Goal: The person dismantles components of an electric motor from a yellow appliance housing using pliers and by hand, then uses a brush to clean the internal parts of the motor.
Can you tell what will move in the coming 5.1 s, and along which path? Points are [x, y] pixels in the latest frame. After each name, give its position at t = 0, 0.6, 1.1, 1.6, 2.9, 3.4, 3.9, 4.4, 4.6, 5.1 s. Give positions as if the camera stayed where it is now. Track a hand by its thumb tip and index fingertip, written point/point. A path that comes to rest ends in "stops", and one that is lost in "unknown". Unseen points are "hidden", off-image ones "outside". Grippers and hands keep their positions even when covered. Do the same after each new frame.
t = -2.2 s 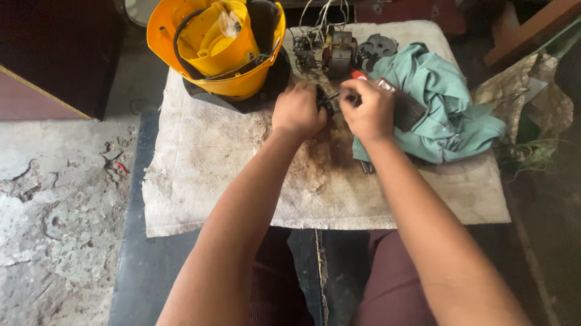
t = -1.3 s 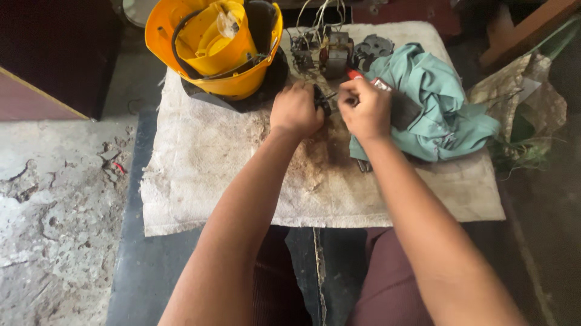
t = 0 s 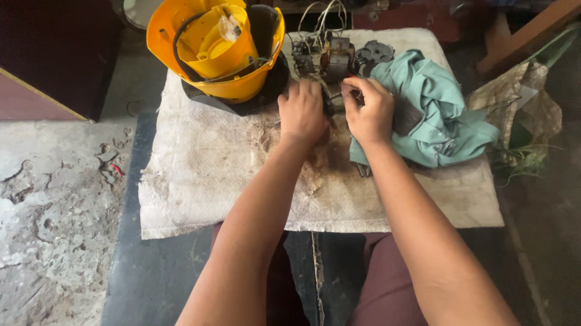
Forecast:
metal motor rotor with shaft: [325, 102] [323, 103] [325, 106] [326, 107] [322, 104] [326, 110] [326, 132] [339, 142] [332, 129] [330, 118]
small piece of brown sandpaper: [352, 94] [354, 93] [344, 106] [355, 94] [354, 93] [360, 93] [365, 92] [368, 92] [368, 92] [358, 99]
left hand: [321, 117]/[314, 93] [322, 118]/[320, 93] [322, 123]/[324, 96] [322, 125]/[324, 98] [320, 125]/[307, 106] [327, 110]/[316, 84] [322, 124]/[359, 117] [332, 146]/[341, 127] [333, 150]/[322, 111] [329, 137]/[314, 123]
right hand: [346, 90]/[348, 80] [352, 89]/[355, 83] [340, 102]/[340, 94] [354, 90]/[359, 84] [352, 88]/[356, 82] [353, 88]/[356, 80] [357, 86]/[363, 77] [355, 85]/[361, 77] [355, 86]/[361, 78] [346, 99]/[349, 90]

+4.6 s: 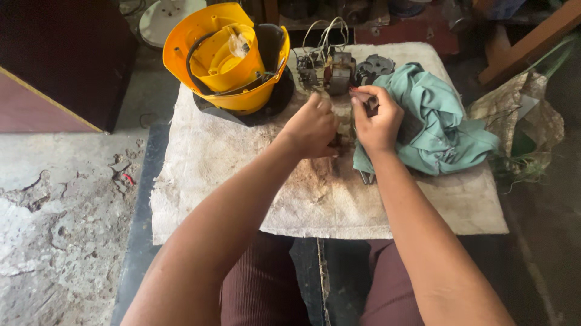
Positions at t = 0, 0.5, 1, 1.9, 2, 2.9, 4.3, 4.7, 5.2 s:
metal motor rotor with shaft: [333, 139] [331, 129] [330, 128] [323, 124] [316, 117] [328, 126] [330, 125] [326, 116] [322, 113]
small piece of brown sandpaper: [368, 103] [358, 110] [348, 118] [360, 112] [358, 111] [344, 115] [353, 98] [343, 103] [339, 99]
left hand: [334, 159]/[323, 121] [330, 146]/[316, 133] [331, 145]/[317, 129] [327, 136]/[311, 127] [327, 129]/[308, 119] [326, 140]/[315, 126] [326, 141]/[313, 128] [340, 127]/[329, 110] [332, 124]/[332, 101]
right hand: [355, 97]/[360, 89] [346, 110]/[350, 101] [338, 121]/[341, 116] [349, 107]/[353, 102] [347, 107]/[352, 101] [336, 116]/[341, 111] [349, 100]/[346, 92] [343, 102]/[354, 100] [335, 110]/[344, 101]

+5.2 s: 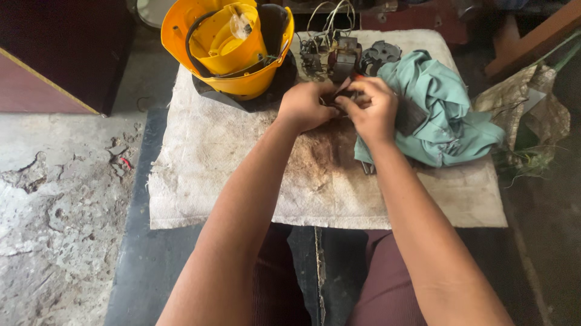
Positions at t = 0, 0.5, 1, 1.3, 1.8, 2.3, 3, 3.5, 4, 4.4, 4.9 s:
metal motor rotor with shaft: [327, 101] [331, 108] [320, 110] [313, 105] [319, 110] [317, 113] [318, 115] [318, 114] [318, 118] [316, 116] [313, 111]
small piece of brown sandpaper: [345, 88] [345, 104] [337, 114] [355, 101] [334, 111] [335, 111] [337, 111] [341, 117] [343, 124] [340, 121] [332, 111]
left hand: [337, 114]/[337, 90] [320, 126]/[319, 114] [319, 129]/[315, 104] [319, 128]/[314, 102] [316, 131]/[316, 106] [314, 131]/[315, 112] [316, 134]/[315, 114] [314, 135]/[319, 110] [314, 137]/[315, 115] [314, 135]/[316, 112] [311, 133]/[313, 110]
right hand: [340, 99]/[349, 90] [339, 121]/[335, 93] [339, 114]/[328, 99] [352, 112]/[347, 84] [342, 116]/[330, 96] [336, 125]/[340, 109] [333, 120]/[343, 114] [337, 112]/[330, 115] [333, 116]/[341, 124] [332, 120]/[340, 121] [335, 123]/[348, 108]

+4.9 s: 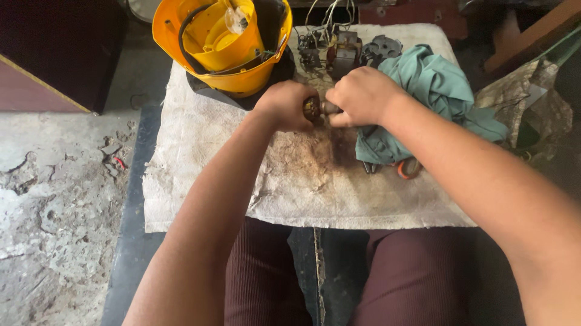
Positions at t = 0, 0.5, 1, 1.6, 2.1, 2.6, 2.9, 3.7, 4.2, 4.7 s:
metal motor rotor with shaft: [312, 108] [311, 122] [318, 102] [322, 106] [322, 108] [321, 109] [320, 114] stops
small piece of brown sandpaper: [331, 108] [333, 127] [333, 103] [337, 98] [334, 109] [338, 108] [336, 120] [336, 115] stops
left hand: [310, 130]/[312, 107] [312, 133]/[313, 111] [317, 127]/[314, 108] [316, 121]/[318, 105] [317, 120]/[315, 106] [314, 123]/[315, 109] [310, 125]/[314, 112] [313, 127]/[315, 114] stops
right hand: [335, 120]/[348, 105] [326, 123]/[334, 134] [337, 109]/[346, 99] [337, 114]/[337, 89] [336, 116]/[333, 91] [333, 117]/[341, 110] [328, 118]/[346, 123] [331, 124]/[345, 130] [334, 127]/[335, 108] [323, 133]/[344, 121]

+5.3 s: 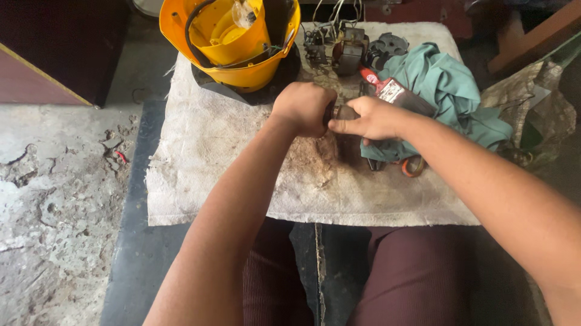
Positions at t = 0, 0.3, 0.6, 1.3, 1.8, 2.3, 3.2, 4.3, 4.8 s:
metal motor rotor with shaft: [329, 113] [329, 113] [328, 111] [328, 112] [328, 108] [335, 116] [338, 118] [338, 105] [337, 106]
small piece of brown sandpaper: [346, 114] [347, 120] [348, 120] [346, 116] [342, 109] [353, 114] [355, 119] [350, 105] [361, 112]
right hand: [329, 126]/[349, 131] [337, 101]/[341, 122] [337, 103]/[339, 115] [335, 116]/[344, 118] [341, 121]/[352, 109] [334, 131]/[343, 118] [350, 137]/[371, 126] [360, 114]/[355, 81] [361, 128]/[356, 95]

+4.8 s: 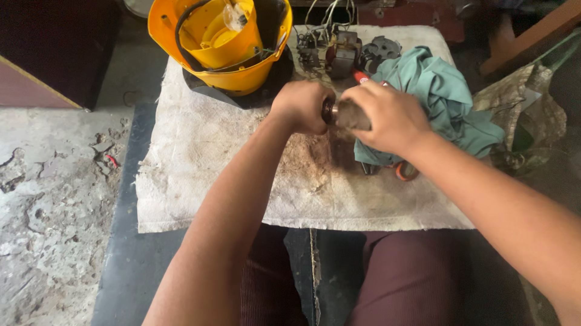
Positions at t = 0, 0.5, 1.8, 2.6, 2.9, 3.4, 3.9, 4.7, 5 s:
small piece of brown sandpaper: [351, 116] [361, 104] [352, 111] [338, 112] [342, 108] [340, 110] [341, 112] [336, 115] [341, 115]
right hand: [352, 132]/[347, 100] [353, 123]/[351, 89] [360, 110]/[353, 92] [340, 127]/[355, 115] [334, 122]/[352, 124] [343, 124]/[358, 115] [339, 128]/[361, 123] [343, 128]/[356, 120] [340, 131]/[362, 125]

